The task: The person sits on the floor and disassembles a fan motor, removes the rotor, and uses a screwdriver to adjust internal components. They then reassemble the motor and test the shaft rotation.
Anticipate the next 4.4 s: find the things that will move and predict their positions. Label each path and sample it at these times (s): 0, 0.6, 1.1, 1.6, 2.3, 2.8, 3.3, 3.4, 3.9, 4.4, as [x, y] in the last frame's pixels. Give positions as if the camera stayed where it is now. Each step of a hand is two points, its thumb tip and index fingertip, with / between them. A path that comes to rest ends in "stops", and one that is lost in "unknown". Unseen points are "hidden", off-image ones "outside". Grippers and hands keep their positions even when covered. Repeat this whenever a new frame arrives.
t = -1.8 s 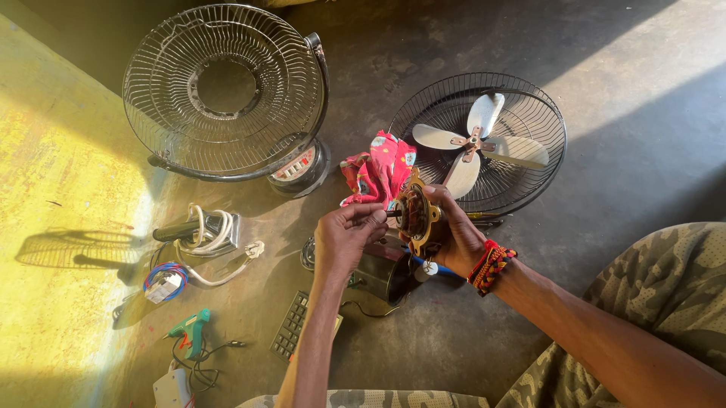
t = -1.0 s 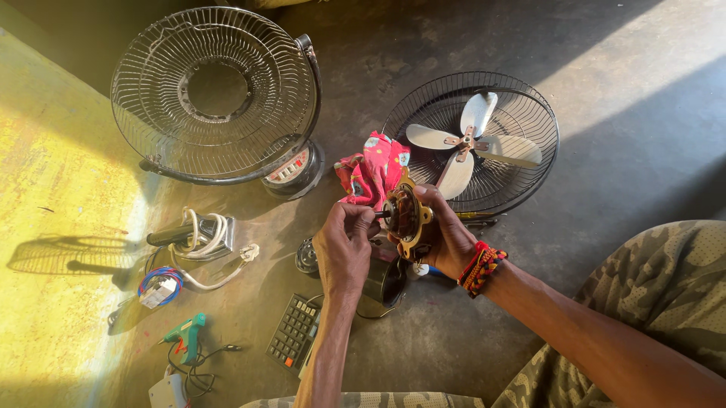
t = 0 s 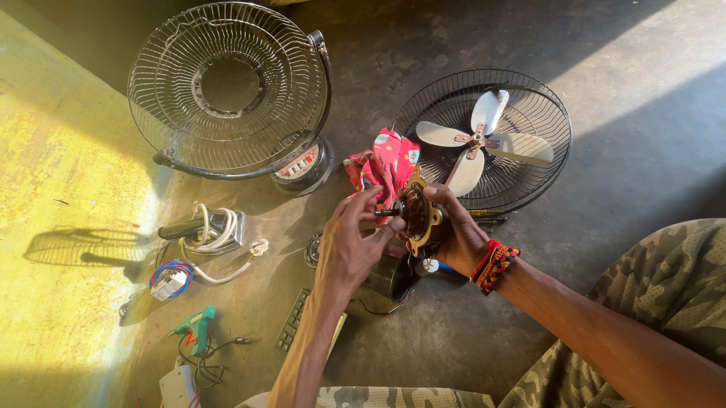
metal rotor with shaft: [399, 211] [394, 216] [381, 214] [362, 204] [371, 215] [381, 217] [392, 220] [393, 219] [395, 219] [398, 215]
left hand: [399, 219]/[380, 189] [404, 230]/[392, 208] [385, 229]/[373, 203] [357, 209]/[359, 196] [375, 227]/[371, 206] [397, 239]/[381, 201] [401, 238]/[388, 196] [402, 238]/[387, 194] [403, 231]/[390, 193] [385, 220]/[386, 215]

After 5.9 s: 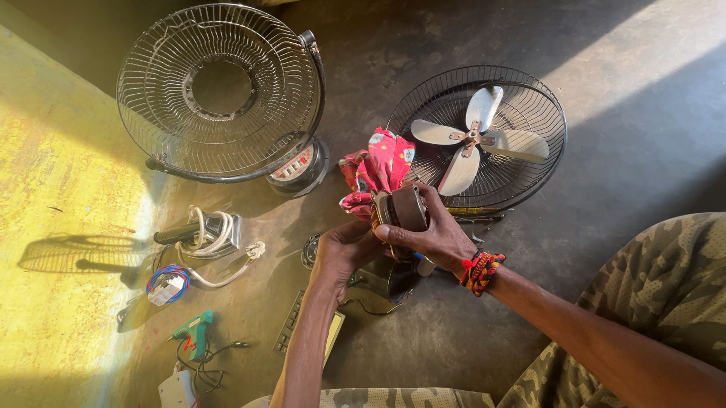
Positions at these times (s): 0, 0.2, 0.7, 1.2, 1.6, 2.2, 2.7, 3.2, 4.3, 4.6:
left hand: [379, 230]/[382, 224] [375, 231]/[378, 224] [367, 223]/[368, 211] [362, 214]/[378, 206] [369, 205]/[359, 206] [376, 201]/[376, 205] [364, 190]/[373, 204] [367, 190]/[369, 195] [389, 200]/[366, 194] [328, 218]/[318, 198]
right hand: [384, 232]/[403, 185] [387, 229]/[400, 182] [385, 227]/[396, 172] [386, 242]/[386, 182] [382, 241]/[393, 192] [385, 235]/[405, 184] [382, 245]/[400, 177] [389, 216]/[402, 194] [406, 195]/[398, 190] [411, 188]/[389, 194]

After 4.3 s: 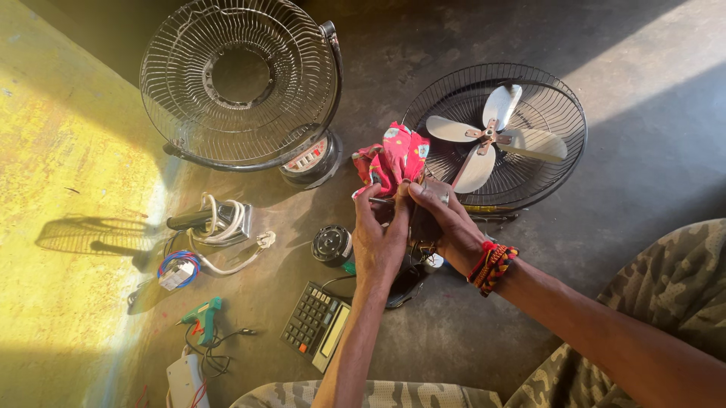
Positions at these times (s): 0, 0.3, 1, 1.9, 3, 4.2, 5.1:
fan motor housing with copper windings: [421, 213] [423, 209] [415, 222] [418, 220] [429, 213] [384, 213] [383, 212]
round black motor end cap: [331, 245] [331, 245] [325, 218] [369, 210] [392, 212] [351, 212] [350, 215]
left hand: [404, 192]/[380, 185] [341, 208]/[331, 188] [307, 216]/[332, 212] [363, 206]/[380, 213] [409, 218]/[387, 190] [384, 224]/[350, 199] [382, 222]/[360, 201]
right hand: [421, 187]/[413, 182] [427, 180]/[404, 186] [413, 192]/[402, 197] [414, 196]/[413, 196] [427, 182]/[403, 197] [404, 215]/[402, 178] [405, 218]/[414, 179]

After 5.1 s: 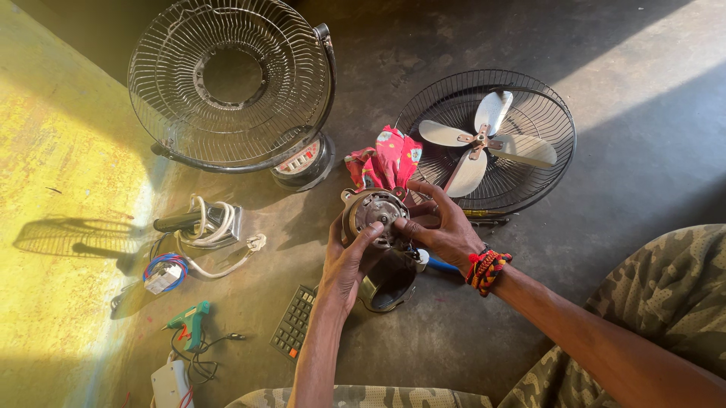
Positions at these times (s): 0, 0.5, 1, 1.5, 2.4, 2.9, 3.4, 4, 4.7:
fan motor housing with copper windings: [378, 218] [370, 215] [372, 217] [383, 221] [397, 228] [402, 226] [410, 225] [381, 229] [383, 227]
round black motor end cap: [352, 221] [354, 221] [357, 220] [359, 220] [373, 219] [376, 221] [384, 219] [359, 227] [360, 228]
left hand: [378, 228]/[355, 207] [365, 222]/[354, 210] [373, 226]/[354, 210] [395, 237]/[358, 212] [408, 249]/[357, 204] [364, 197]/[363, 200] [388, 205]/[369, 190] [348, 202]/[352, 207] [345, 206]/[355, 200]
right hand: [400, 224]/[409, 185] [411, 207]/[408, 189] [406, 212]/[406, 196] [409, 216]/[407, 197] [395, 240]/[404, 203] [411, 213]/[398, 200] [418, 192]/[398, 211] [389, 249]/[391, 197] [387, 231]/[393, 206]

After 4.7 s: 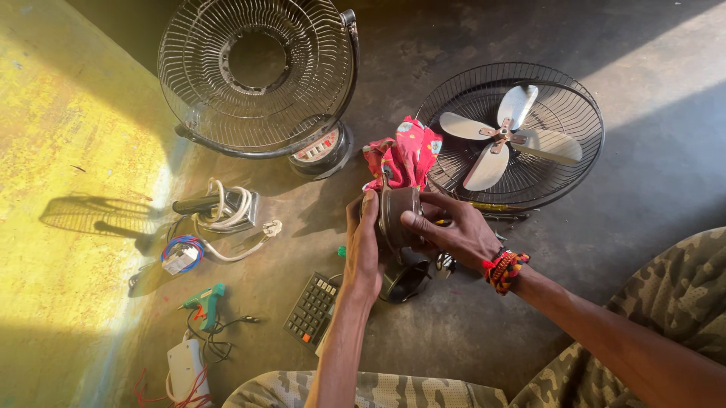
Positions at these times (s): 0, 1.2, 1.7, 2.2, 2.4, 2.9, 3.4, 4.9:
fan motor housing with copper windings: [400, 216] [405, 215] [392, 214] [385, 220] [386, 221] [388, 226] [380, 220] [386, 218]
round black motor end cap: [378, 216] [377, 211] [365, 211] [363, 216] [362, 218] [360, 224] [354, 219] hidden
black wire fan grille with white blades: [508, 136] [508, 136] [506, 130] [498, 83] stops
pink patterned cloth: [403, 155] [403, 155] [403, 155] [403, 155] [403, 155] [376, 139] [453, 73] [476, 78]
left hand: [364, 194]/[373, 188] [406, 212]/[382, 198] [394, 216]/[377, 206] [386, 220]/[374, 211] [387, 219]/[370, 208] [395, 227]/[370, 213] [381, 218]/[363, 211] [392, 213]/[363, 215]
right hand: [406, 220]/[411, 196] [397, 245]/[421, 189] [473, 209]/[482, 192] [494, 195]/[494, 148] [467, 190]/[463, 173] [401, 135]/[385, 117] [492, 102]/[480, 73] [511, 216]/[511, 209]

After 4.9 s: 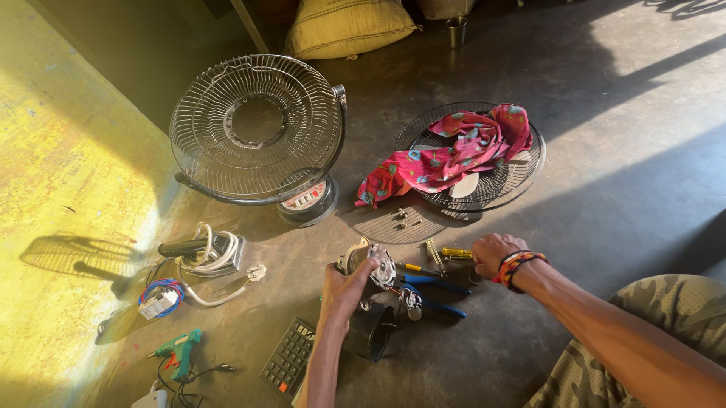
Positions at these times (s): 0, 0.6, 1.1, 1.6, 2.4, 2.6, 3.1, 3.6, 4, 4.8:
fan motor housing with copper windings: [371, 266] [359, 275] [351, 286] [354, 286] [360, 289] stops
long thin metal bolts: [459, 266] [442, 234] [386, 260] [382, 269] [381, 259] [383, 260] [385, 260] [382, 261] [381, 263] [374, 263]
left hand: [376, 262]/[349, 264] [360, 280]/[335, 270] [362, 296]/[319, 269] [358, 275]/[327, 260] [365, 247]/[363, 258] [367, 249]/[364, 260] [368, 251]/[368, 258] [363, 252]/[364, 261] [363, 253]/[362, 261] [356, 260]/[359, 258]
right hand: [483, 269]/[482, 263] [455, 245]/[459, 241] [404, 271]/[409, 270] [397, 277]/[401, 279] [405, 253]/[402, 271] [402, 264]/[402, 262] [405, 252]/[401, 267] [403, 265]/[403, 259] [402, 262]/[403, 266] [397, 271]/[399, 262]

